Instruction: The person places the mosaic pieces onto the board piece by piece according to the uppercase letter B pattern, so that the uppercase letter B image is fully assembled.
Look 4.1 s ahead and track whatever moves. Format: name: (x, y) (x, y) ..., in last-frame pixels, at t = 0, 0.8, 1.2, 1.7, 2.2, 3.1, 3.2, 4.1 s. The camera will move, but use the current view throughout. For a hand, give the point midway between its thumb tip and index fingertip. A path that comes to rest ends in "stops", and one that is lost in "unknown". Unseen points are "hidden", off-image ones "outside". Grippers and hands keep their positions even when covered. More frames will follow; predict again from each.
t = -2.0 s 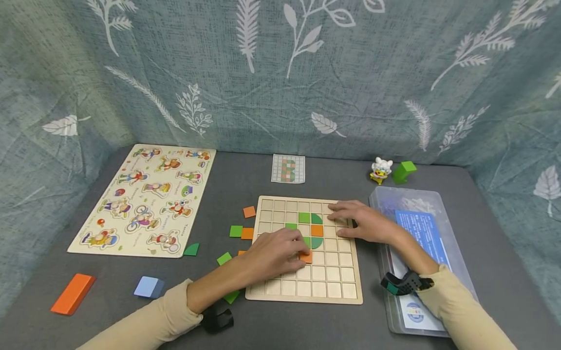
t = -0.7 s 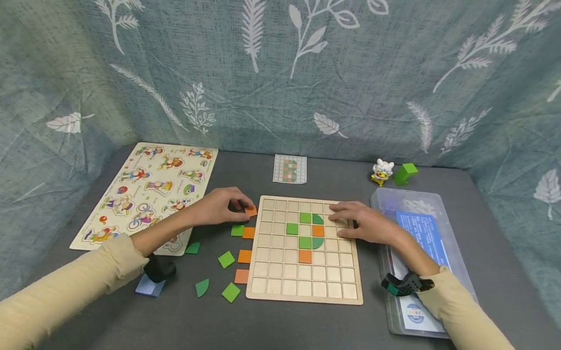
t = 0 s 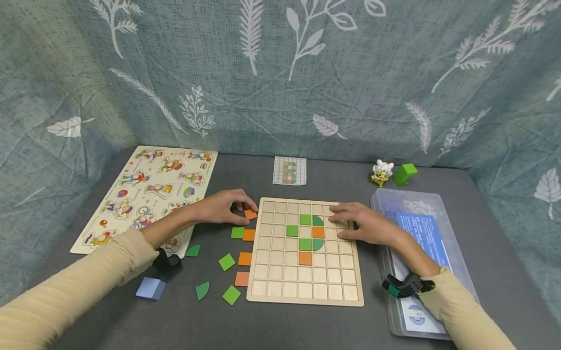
orange square tile: (251, 214) (280, 217) (292, 219) stops
orange square tile: (249, 234) (249, 234) (249, 234) (249, 234) (249, 234) (249, 236) (249, 236) (265, 241)
left hand: (243, 217) (269, 219) (281, 221) (280, 219) (242, 240) (241, 238) (241, 238) (257, 242)

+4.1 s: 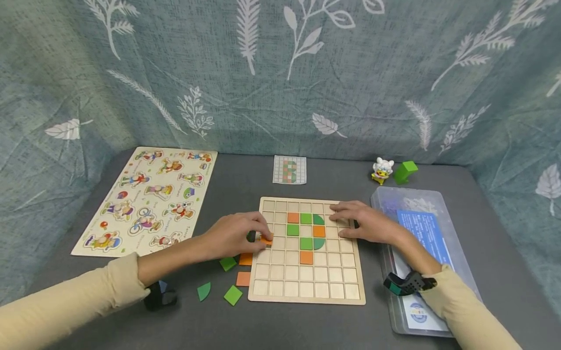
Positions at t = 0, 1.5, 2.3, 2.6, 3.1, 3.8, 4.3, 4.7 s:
orange square tile: (266, 241) (293, 243) stops
green square tile: (238, 233) (238, 233) (235, 233) (236, 235) (258, 232) (300, 249) (294, 254) (292, 256)
left hand: (258, 242) (248, 242) (225, 234) (228, 236) (251, 233) (290, 250) (283, 256) (281, 260)

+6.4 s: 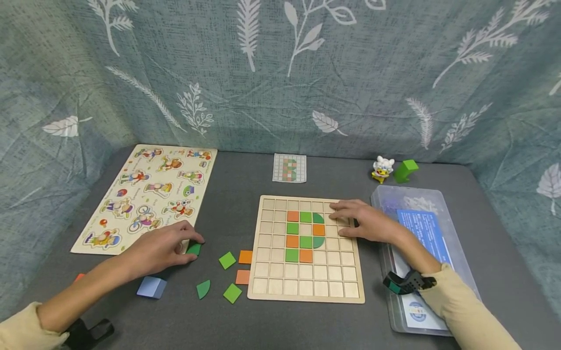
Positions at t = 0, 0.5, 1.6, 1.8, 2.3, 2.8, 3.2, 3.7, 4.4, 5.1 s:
dark green quarter-circle tile: (194, 250) (248, 238) (320, 253) (323, 253) (322, 254) stops
left hand: (193, 248) (246, 240) (311, 253) (314, 252) (310, 254) (311, 257) (312, 258) (309, 259) (302, 260) (209, 272)

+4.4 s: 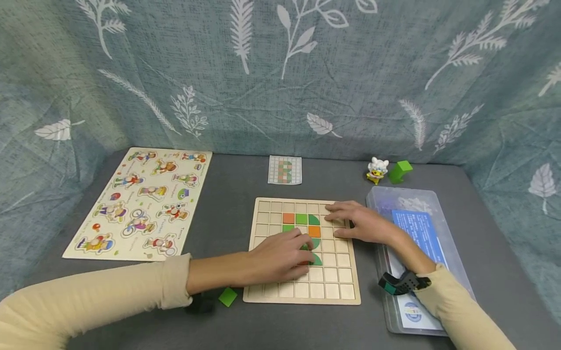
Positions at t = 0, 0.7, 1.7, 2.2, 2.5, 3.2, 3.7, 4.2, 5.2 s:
dark green quarter-circle tile: (197, 293) (197, 293) (199, 293) (199, 298) (197, 302) (217, 293) (309, 295) (315, 291) (318, 288)
left hand: (298, 262) (204, 275) (198, 295) (198, 301) (197, 303) (215, 298) (299, 295) (304, 290) (303, 291)

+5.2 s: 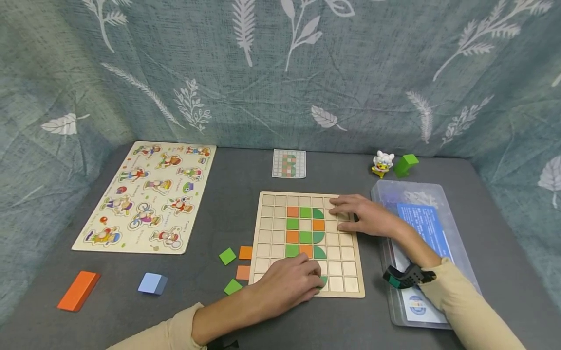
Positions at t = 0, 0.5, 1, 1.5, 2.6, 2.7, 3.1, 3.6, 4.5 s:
green square tile: (228, 256) (228, 256) (228, 256) (229, 258) (228, 266) (226, 267) (230, 272) (313, 269) (321, 266)
left hand: (307, 284) (292, 287) (218, 257) (224, 260) (222, 264) (220, 266) (225, 273) (299, 269) (293, 264)

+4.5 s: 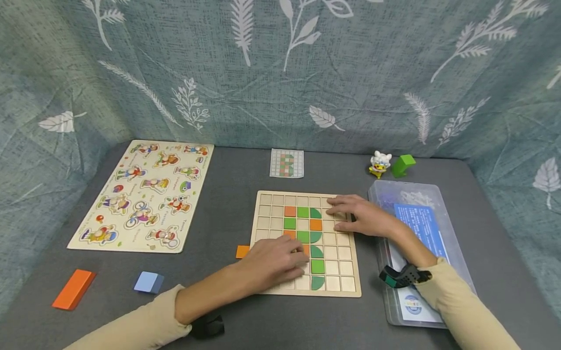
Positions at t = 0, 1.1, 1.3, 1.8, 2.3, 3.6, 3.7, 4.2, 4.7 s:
salmon square tile: hidden (241, 272) (241, 272) (239, 270) (239, 269) (289, 265) stops
orange square tile: (242, 252) (242, 252) (242, 252) (242, 252) (242, 252) (243, 252) (243, 251) (241, 251) (293, 281)
left hand: (289, 263) (229, 271) (231, 273) (230, 273) (229, 272) (234, 256) (233, 258) (230, 253) (279, 279)

